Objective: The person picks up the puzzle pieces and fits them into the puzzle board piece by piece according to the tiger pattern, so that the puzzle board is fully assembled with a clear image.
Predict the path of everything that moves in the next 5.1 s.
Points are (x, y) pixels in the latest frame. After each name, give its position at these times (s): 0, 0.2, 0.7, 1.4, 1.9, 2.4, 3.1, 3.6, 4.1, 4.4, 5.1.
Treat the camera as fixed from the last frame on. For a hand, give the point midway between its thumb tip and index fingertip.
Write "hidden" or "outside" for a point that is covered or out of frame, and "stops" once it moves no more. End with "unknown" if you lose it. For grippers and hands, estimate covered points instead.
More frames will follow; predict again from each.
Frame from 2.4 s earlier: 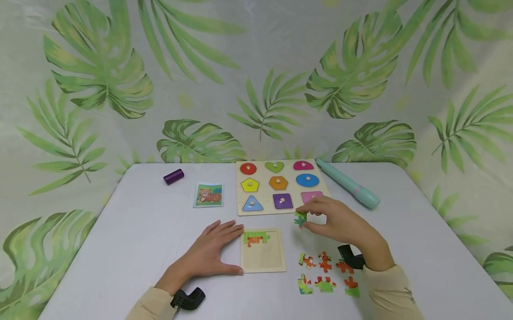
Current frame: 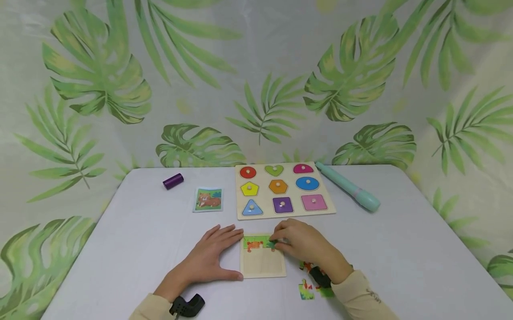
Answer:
right hand: (275, 244) (276, 244) (276, 243) (276, 238) (290, 242) (298, 248) (307, 259) (311, 260) (311, 262) (311, 260) (306, 261)

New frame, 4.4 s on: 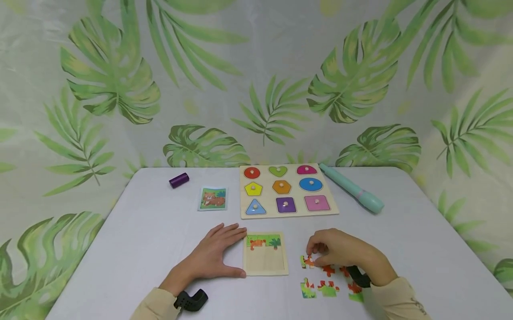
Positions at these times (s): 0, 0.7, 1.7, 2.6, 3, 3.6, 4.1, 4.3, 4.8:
tiger cheek jigsaw piece with green edge: (308, 261) (307, 261) (305, 257) (298, 244) (289, 240) (276, 239) (266, 241) (260, 244) (256, 247)
right hand: (313, 259) (308, 260) (306, 257) (300, 245) (291, 241) (281, 239) (268, 241) (264, 245) (259, 247)

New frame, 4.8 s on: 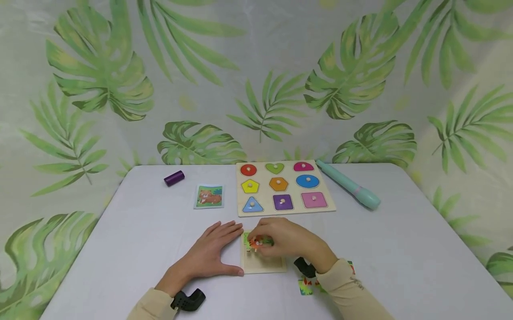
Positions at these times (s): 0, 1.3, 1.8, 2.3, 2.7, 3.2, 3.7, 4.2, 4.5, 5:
right hand: (257, 245) (254, 249) (254, 249) (253, 250) (253, 250) (254, 250) (257, 245) (271, 241) (278, 239) (294, 241)

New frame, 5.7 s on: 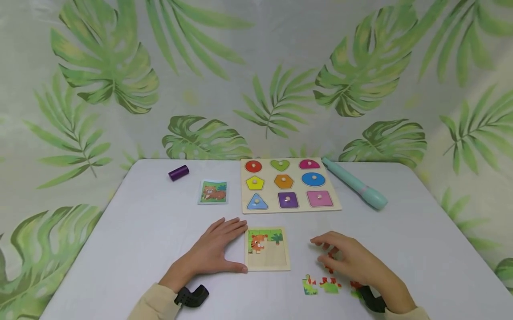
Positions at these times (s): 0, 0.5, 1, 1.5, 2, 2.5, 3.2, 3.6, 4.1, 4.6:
orange tiger body jigsaw piece: (329, 268) (329, 268) (329, 268) (331, 262) (330, 262) (330, 263) (329, 261) (329, 260) (328, 259) (321, 253)
right hand: (316, 250) (321, 254) (327, 258) (329, 260) (332, 259) (331, 260) (331, 258) (330, 258) (330, 258) (324, 252)

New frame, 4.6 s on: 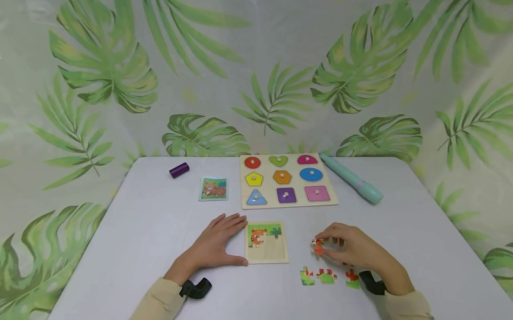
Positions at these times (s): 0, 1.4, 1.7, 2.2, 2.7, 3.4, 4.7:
orange tiger body jigsaw piece: (317, 247) (284, 240) (279, 240) (275, 242) (273, 243) (267, 242) (265, 242)
right hand: (321, 246) (287, 238) (283, 238) (280, 239) (276, 240) (270, 240) (268, 241)

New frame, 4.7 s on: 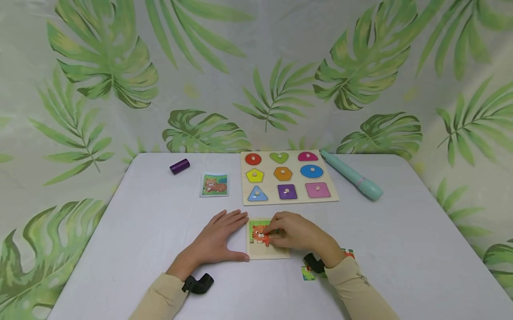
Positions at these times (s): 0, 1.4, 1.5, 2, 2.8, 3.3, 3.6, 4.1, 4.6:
right hand: (270, 237) (278, 236) (281, 237) (292, 237) (310, 233) (318, 235) (321, 236) (327, 237) (331, 238)

